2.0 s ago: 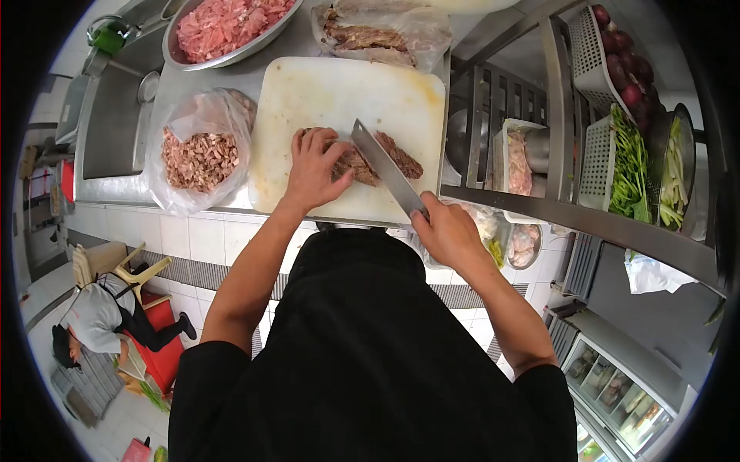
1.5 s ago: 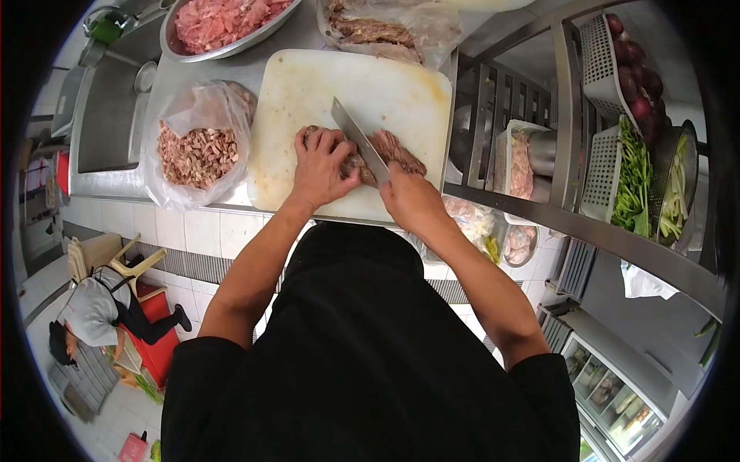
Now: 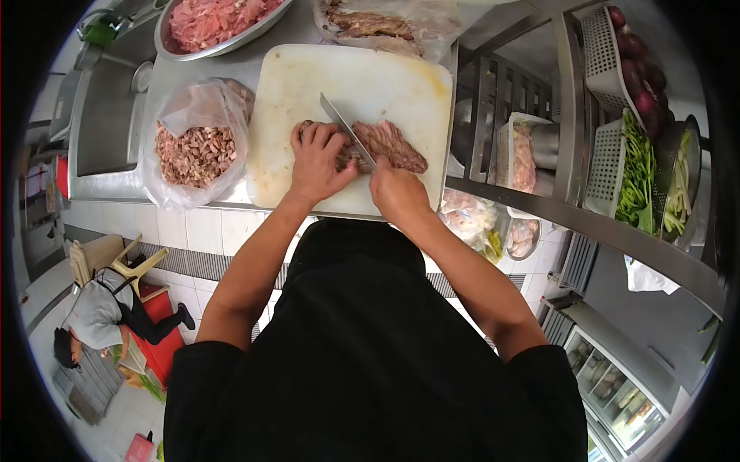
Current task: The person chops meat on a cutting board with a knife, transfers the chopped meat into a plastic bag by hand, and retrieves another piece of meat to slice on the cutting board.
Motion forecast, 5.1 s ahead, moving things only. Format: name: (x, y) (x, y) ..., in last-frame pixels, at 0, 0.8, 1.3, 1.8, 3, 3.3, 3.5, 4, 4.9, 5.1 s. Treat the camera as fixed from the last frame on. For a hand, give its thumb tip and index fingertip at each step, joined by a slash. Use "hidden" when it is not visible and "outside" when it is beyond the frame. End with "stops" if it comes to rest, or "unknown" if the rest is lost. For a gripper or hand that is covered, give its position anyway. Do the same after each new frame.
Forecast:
steel cleaver: (351, 135) (383, 173) (366, 160) (368, 159) (462, 187) (464, 182) (467, 183) (472, 185) (419, 167) (402, 175)
slab of cooked brown meat: (358, 149) (358, 149) (358, 149) (358, 149) (367, 146) (384, 150) (375, 151) (378, 151) (378, 149) (385, 138)
left hand: (351, 159)/(345, 138) (350, 167)/(344, 142) (349, 163)/(342, 139) (345, 166)/(339, 138) (337, 132)/(344, 116) (376, 160)/(393, 114) (390, 176)/(396, 119) (420, 156)/(414, 123) (359, 164)/(351, 132) (358, 162)/(358, 139)
right hand: (380, 174)/(385, 171) (406, 208)/(414, 201) (390, 198)/(396, 187) (399, 199)/(401, 191) (463, 215)/(461, 217) (465, 217)/(465, 218) (469, 219)/(469, 218) (473, 221)/(473, 219) (442, 211)/(447, 203) (431, 213)/(438, 209)

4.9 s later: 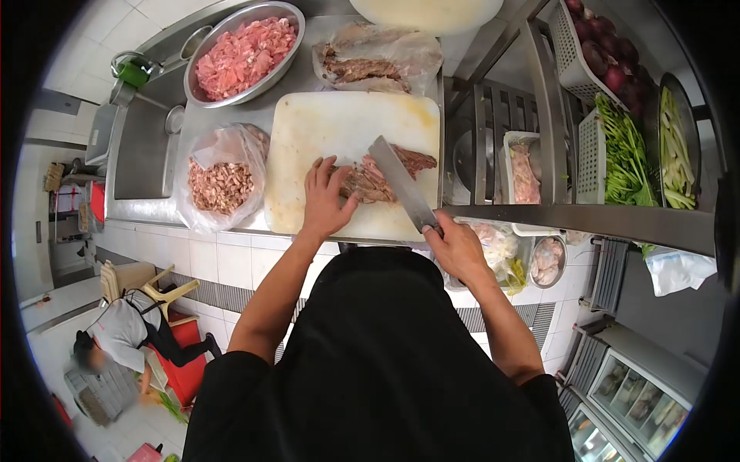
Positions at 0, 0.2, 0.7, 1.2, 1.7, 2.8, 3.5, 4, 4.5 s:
steel cleaver: (405, 188) (391, 196) (367, 175) (354, 160) (368, 179) (367, 183) (367, 184) (332, 148) (370, 188)
left hand: (357, 192)/(347, 164) (356, 190)/(354, 170) (359, 189)/(354, 171) (360, 188)/(354, 169) (358, 187)/(350, 170) (350, 184)/(347, 170) (340, 183)/(342, 169) stops
right hand: (428, 225)/(435, 220) (418, 229)/(427, 225) (395, 205)/(402, 199) (382, 190)/(389, 188) (398, 207)/(403, 201) (399, 219)/(406, 215) (397, 211)/(405, 205) (356, 178)/(364, 174) (399, 217)/(407, 214)

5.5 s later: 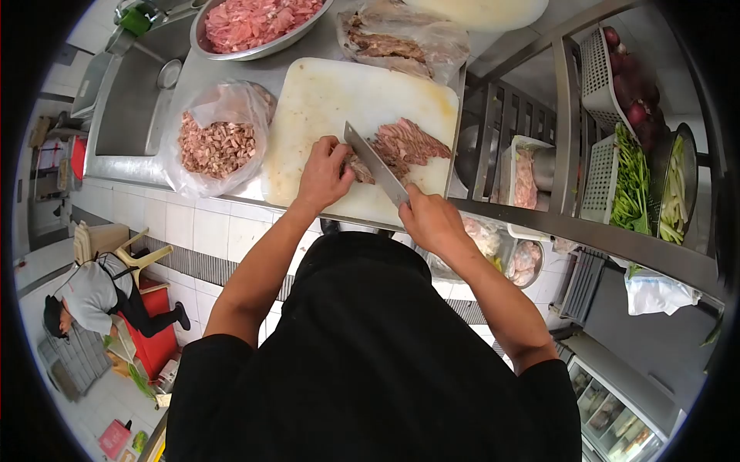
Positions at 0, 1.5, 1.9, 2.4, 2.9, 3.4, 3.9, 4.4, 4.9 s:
steel cleaver: (379, 169) (337, 132) (362, 159) (325, 120) (364, 170) (326, 116) (362, 173) (347, 160) (351, 161)
left hand: (347, 166)/(349, 149) (348, 164)/(344, 151) (343, 164)/(341, 149) (345, 164)/(342, 151) (343, 167)/(341, 153) (346, 171)/(344, 154) (343, 171)/(341, 156) (342, 170)/(340, 159) (323, 121)/(322, 108)
right hand: (407, 201)/(413, 194) (362, 164)/(370, 160) (393, 189)/(399, 186) (348, 153)/(356, 151) (393, 204)/(399, 201) (348, 144)/(355, 141) (392, 208)/(397, 204) (381, 197)/(384, 193) (378, 188)/(379, 185)

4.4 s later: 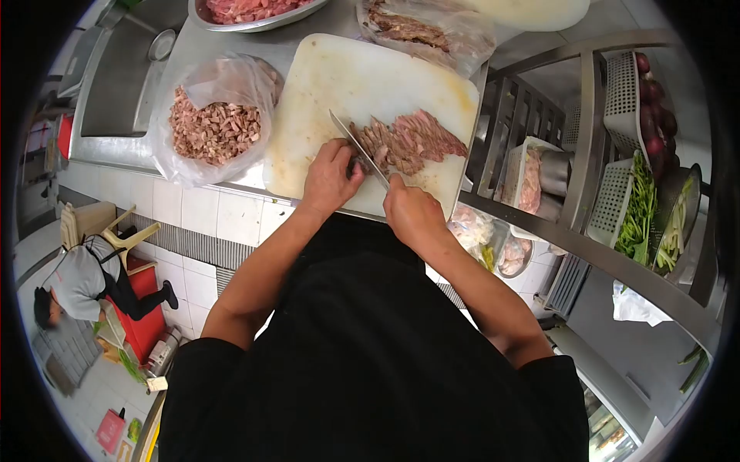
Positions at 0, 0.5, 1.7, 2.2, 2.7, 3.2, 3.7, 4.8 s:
steel cleaver: (362, 152) (366, 154) (395, 186) (399, 187) (400, 186) (400, 187) (401, 187) (403, 170)
left hand: (355, 162)/(354, 150) (344, 112)/(344, 97) (357, 164)/(354, 143) (353, 164)/(357, 139) (355, 164)/(356, 139) (355, 162)/(357, 139) (355, 164)/(359, 140) (353, 162)/(352, 146)
right hand: (397, 195)/(399, 190) (393, 185)/(394, 181) (431, 235)/(426, 228) (431, 232)/(427, 224) (426, 228)/(429, 225) (426, 227)/(429, 225) (426, 228)/(430, 226) (428, 216)/(436, 217)

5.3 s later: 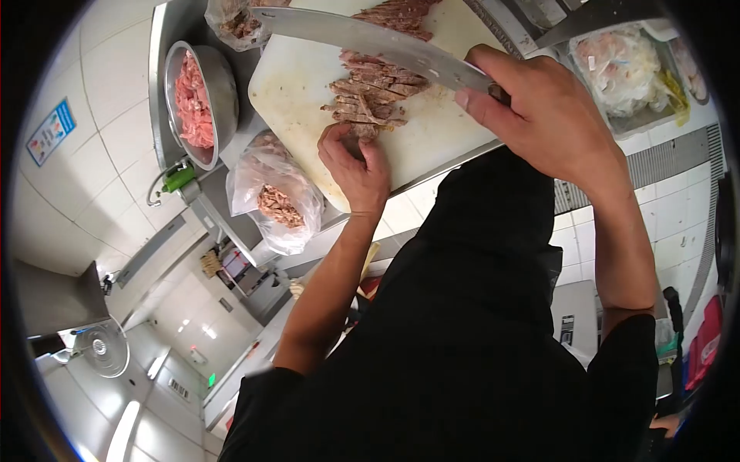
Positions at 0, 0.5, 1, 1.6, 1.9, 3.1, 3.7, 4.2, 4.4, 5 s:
steel cleaver: (376, 42) (398, 51) (383, 64) (376, 70) (376, 74) (376, 141) (301, 124) (295, 112) (343, 74) (362, 28)
small scrap of cooked meat: hidden hidden hidden hidden hidden (357, 138) (356, 143) (348, 168) (378, 223) hidden
left hand: (364, 137)/(345, 123) (366, 140)/(347, 124) (366, 141)/(347, 123) (363, 138)/(345, 122) (367, 141)/(347, 124) (362, 138)/(342, 129) (369, 138)/(347, 131) (352, 176)/(334, 163) (371, 225)/(373, 217) (290, 238)/(278, 204)
right hand: (465, 91)/(481, 74) (478, 98)/(490, 80) (471, 105)/(478, 92) (460, 109)/(471, 99) (454, 112)/(470, 99) (451, 171)/(454, 159) (358, 137)/(359, 127) (339, 133)/(357, 112) (399, 108)/(417, 90) (438, 71)/(448, 56)

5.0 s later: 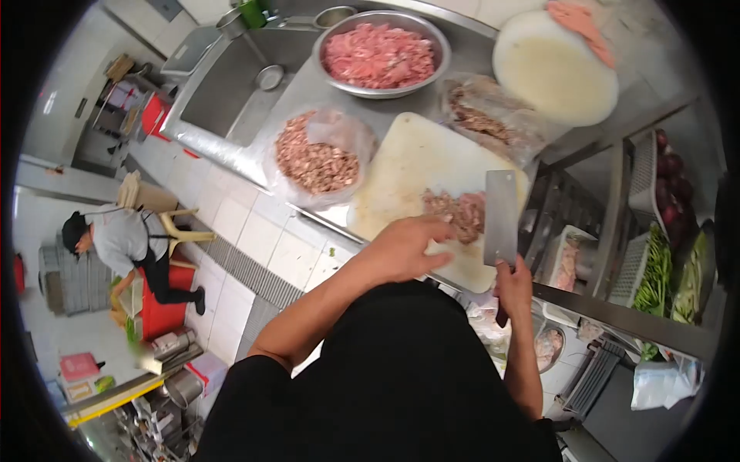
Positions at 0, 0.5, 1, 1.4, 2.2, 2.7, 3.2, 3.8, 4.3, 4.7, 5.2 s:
steel cleaver: (501, 219) (514, 238) (526, 255) (523, 242) (510, 242) (510, 241) (509, 240) (491, 240) (494, 232) (491, 232) (477, 188)
slab of cooked brown meat: (467, 215) (467, 215) (467, 215) (467, 215) (443, 219) stops
left hand: (446, 243)/(448, 224) (648, 288)/(655, 266) (545, 200)/(542, 178) (492, 232)/(499, 198) (475, 240)/(486, 211) (407, 230)/(400, 213) (400, 220)/(391, 217) (455, 236)/(456, 200) (467, 226)/(470, 202) (471, 225)/(474, 214) (472, 224)/(475, 214)
right hand: (499, 257)/(500, 255) (517, 273)/(510, 280) (521, 285)/(519, 289) (518, 274)/(523, 276) (504, 274)/(507, 276) (504, 271)/(508, 270) (503, 271)/(508, 269) (494, 275)/(501, 275) (507, 269)/(511, 265) (504, 270)/(509, 267) (491, 222)/(495, 222)

